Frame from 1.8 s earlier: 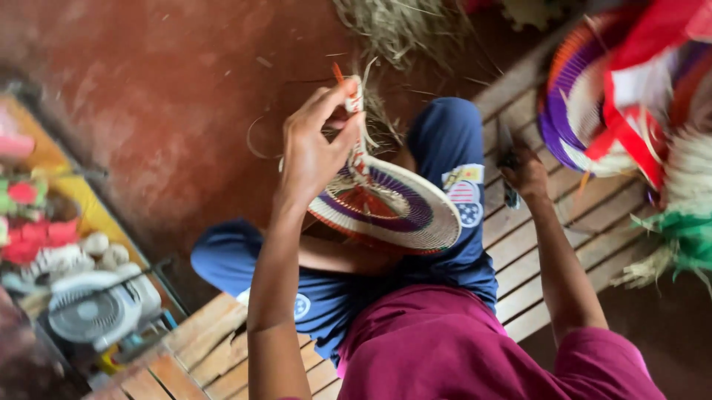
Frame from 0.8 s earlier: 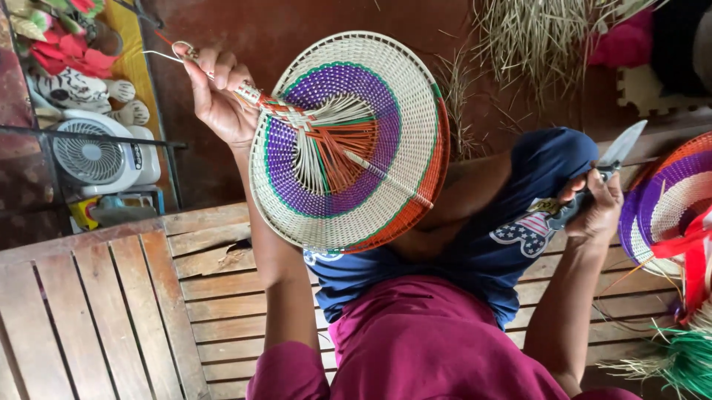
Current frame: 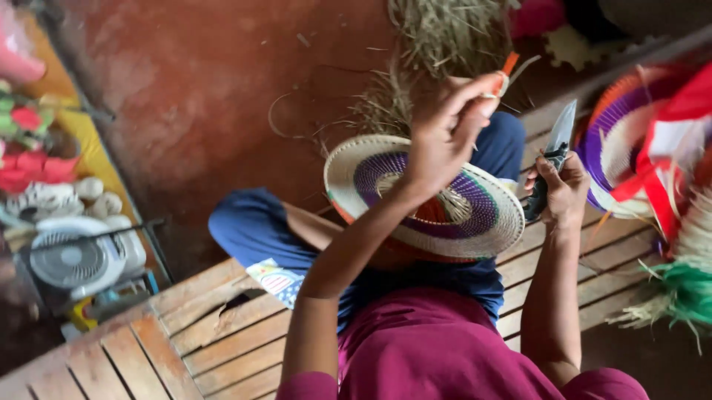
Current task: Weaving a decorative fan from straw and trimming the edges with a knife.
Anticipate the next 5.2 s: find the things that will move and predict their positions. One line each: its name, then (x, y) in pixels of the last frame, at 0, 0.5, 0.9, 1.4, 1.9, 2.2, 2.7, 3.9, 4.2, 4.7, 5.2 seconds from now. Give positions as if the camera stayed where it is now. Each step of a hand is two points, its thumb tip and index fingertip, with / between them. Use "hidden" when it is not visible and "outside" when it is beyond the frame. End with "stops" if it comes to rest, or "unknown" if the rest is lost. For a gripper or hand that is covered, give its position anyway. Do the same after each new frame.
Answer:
round woven straw fan: (425, 200) (464, 198) (474, 197) (472, 201) (464, 203) (465, 201) (452, 203) (427, 215) (430, 222) (432, 226) (431, 229)
folding knife with black handle: (553, 158) (585, 164) (565, 154) (561, 134) (556, 134) (555, 131) (516, 166) (524, 155) (526, 134) (533, 128) (536, 121)
left hand: (489, 102)/(495, 80) (524, 92)/(528, 92) (539, 89)/(543, 91) (538, 92)/(534, 93) (527, 99)/(522, 97) (528, 87)/(528, 88) (445, 101)/(432, 67) (488, 89)/(478, 92) (494, 83)/(478, 91) (482, 85)/(477, 103) (496, 101)/(471, 109)
right hand: (539, 159)/(546, 162) (566, 168)/(574, 149) (541, 158)/(553, 137) (534, 139)/(549, 116) (528, 133)/(540, 112) (529, 133)/(537, 111) (493, 171)/(504, 151) (487, 168)/(504, 140) (470, 146)/(500, 114) (476, 142)/(498, 107) (471, 146)/(495, 107)

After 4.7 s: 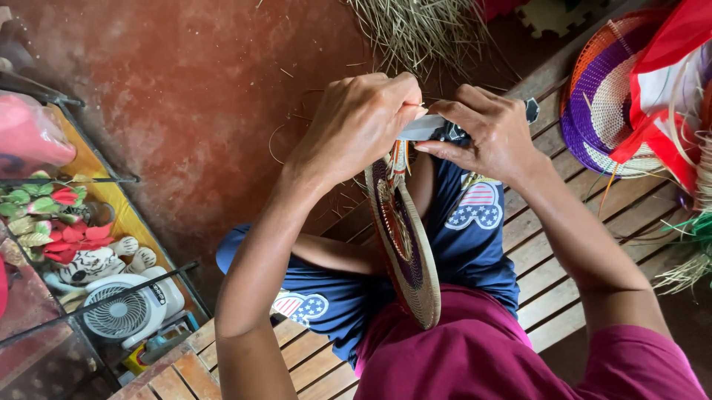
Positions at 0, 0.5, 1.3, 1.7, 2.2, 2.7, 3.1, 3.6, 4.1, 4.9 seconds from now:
round woven straw fan: (400, 233) (398, 237) (389, 240) (374, 234) (388, 187) (401, 205) (395, 211) (398, 220) stops
folding knife with black handle: (458, 127) (457, 120) (462, 140) (519, 150) (581, 140) (538, 163) (521, 153) (509, 161) (503, 162) (495, 163)
left hand: (399, 99)/(399, 115) (413, 111)/(388, 125) (416, 102)/(400, 110) (371, 131)/(359, 95) (482, 124)/(477, 99) (496, 162)/(495, 151) (477, 144)/(474, 134) (473, 157)/(460, 158) (481, 144)/(473, 159) (471, 152)/(471, 155)
right hand: (417, 148)/(432, 111) (411, 154)/(427, 112) (428, 168)/(435, 124) (489, 168)/(493, 136) (575, 130)/(553, 137) (507, 157)/(511, 154) (494, 146)/(493, 141) (478, 161)/(483, 157) (479, 161)/(479, 158) (470, 164)/(473, 161)

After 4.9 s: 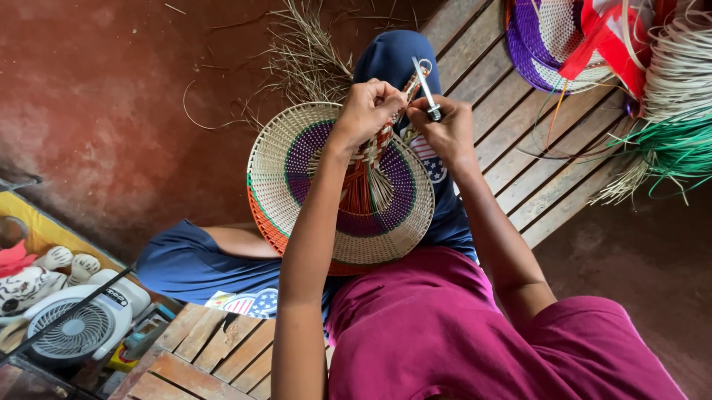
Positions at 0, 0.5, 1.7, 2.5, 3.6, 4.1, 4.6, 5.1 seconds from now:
folding knife with black handle: (432, 108) (436, 116) (445, 81) (443, 91) (451, 91) (447, 91) (443, 91) (442, 83)
left hand: (402, 100)/(403, 103) (420, 95)/(417, 102) (403, 100)/(400, 108) (380, 81)/(377, 66) (410, 104)/(401, 105) (413, 98)/(409, 103) (412, 98)/(405, 105) (407, 98)/(403, 101)
right hand: (404, 113)/(407, 109) (412, 114)/(416, 118) (425, 84)/(444, 88) (425, 93)/(441, 97) (433, 91)/(451, 98) (430, 93)/(447, 99) (425, 94)/(445, 96) (428, 85)/(447, 89)

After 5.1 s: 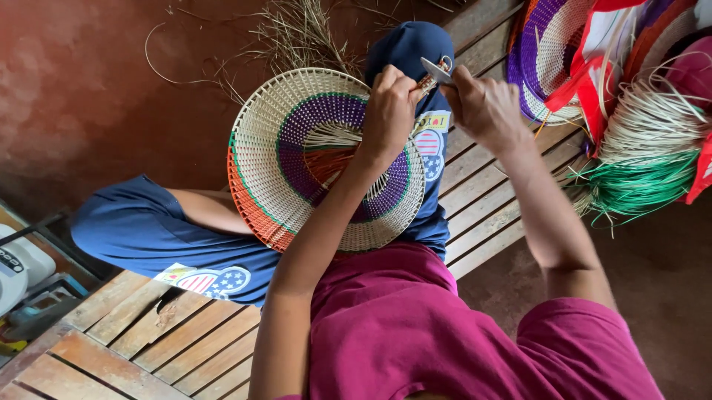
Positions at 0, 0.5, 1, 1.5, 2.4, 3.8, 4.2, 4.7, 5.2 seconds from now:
round woven straw fan: (326, 161) (326, 159) (322, 161) (321, 160) (363, 160) (361, 161) (368, 159) (359, 159) (310, 195)
folding knife with black handle: (457, 84) (461, 73) (458, 76) (491, 58) (502, 71) (492, 55) (495, 54) (516, 56) (474, 71)
left hand: (421, 92)/(417, 94) (414, 77)/(415, 80) (426, 74)/(422, 85) (422, 105)/(414, 77) (448, 80)/(448, 80) (454, 76)/(451, 86) (460, 73)/(454, 85) (434, 59)/(424, 40) (346, 60)/(335, 58)
right hand: (444, 83)/(459, 92) (446, 76)/(467, 84) (453, 85)/(461, 87) (471, 71)/(485, 72) (487, 57)/(481, 46) (467, 50)/(490, 64) (483, 51)/(502, 62) (491, 47)/(499, 61) (453, 53)/(458, 69)

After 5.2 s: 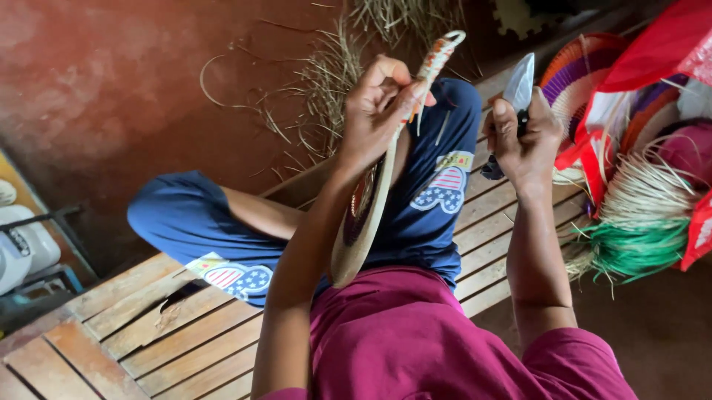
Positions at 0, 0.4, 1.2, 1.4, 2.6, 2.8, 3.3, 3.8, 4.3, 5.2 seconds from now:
round woven straw fan: (368, 194) (330, 200) (322, 194) (315, 201) (331, 197) (336, 193) (336, 199) (325, 191) (303, 210) (309, 237)
folding knife with black handle: (513, 114) (428, 111) (382, 148) (382, 148) (395, 56) (396, 57) (397, 97) (396, 107) (380, 94) (342, 86)
left hand: (419, 92)/(411, 89) (357, 85)/(353, 80) (349, 98)/(340, 81) (329, 93)/(338, 92) (361, 102)/(365, 109) (370, 103)/(377, 109) (348, 91)/(330, 61) (334, 88)/(339, 82) (307, 94)/(321, 88) (318, 119)/(325, 125)
right hand: (499, 98)/(499, 113) (394, 104)/(402, 106) (338, 150)/(349, 146) (351, 159)/(353, 145) (373, 63)/(414, 62) (375, 58)/(416, 65) (356, 98)/(376, 103) (362, 102)/(363, 103) (376, 91)/(379, 84) (323, 88)/(342, 89)

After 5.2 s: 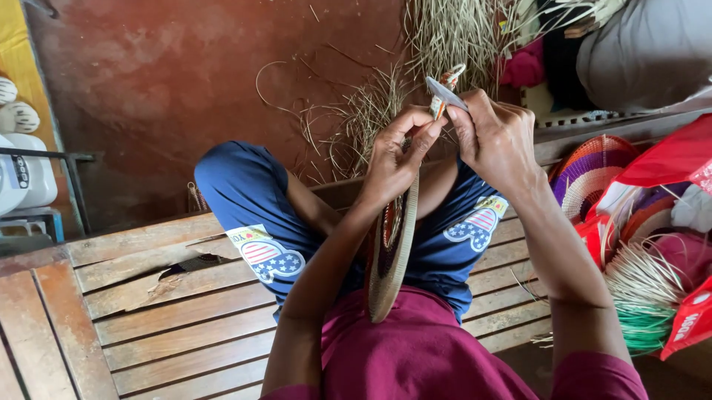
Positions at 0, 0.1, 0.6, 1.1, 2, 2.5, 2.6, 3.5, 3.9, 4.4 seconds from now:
round woven straw fan: (392, 228) (395, 229) (396, 230) (401, 226) (377, 42) (354, 36) (351, 37) (339, 30) (346, 33) (426, 125)
folding knife with black handle: (467, 109) (467, 110) (470, 111) (481, 106) (555, 168) hidden hidden hidden hidden hidden
left hand: (438, 129)/(439, 136) (437, 128)/(441, 134) (442, 134)/(445, 138) (427, 122)/(438, 110) (268, 50)/(268, 38) (246, 70)/(253, 63) (243, 72)/(252, 64) (226, 82)/(245, 72) (232, 82)/(254, 73) (294, 98)/(317, 105)
right hand: (453, 105)/(463, 112) (453, 107)/(462, 111) (459, 111)/(467, 120) (468, 107)/(485, 115) (564, 147)/(553, 157) (507, 192)/(504, 207) (502, 202)/(500, 204) (511, 190)/(514, 188) (509, 148)/(518, 148) (519, 152)/(521, 132)

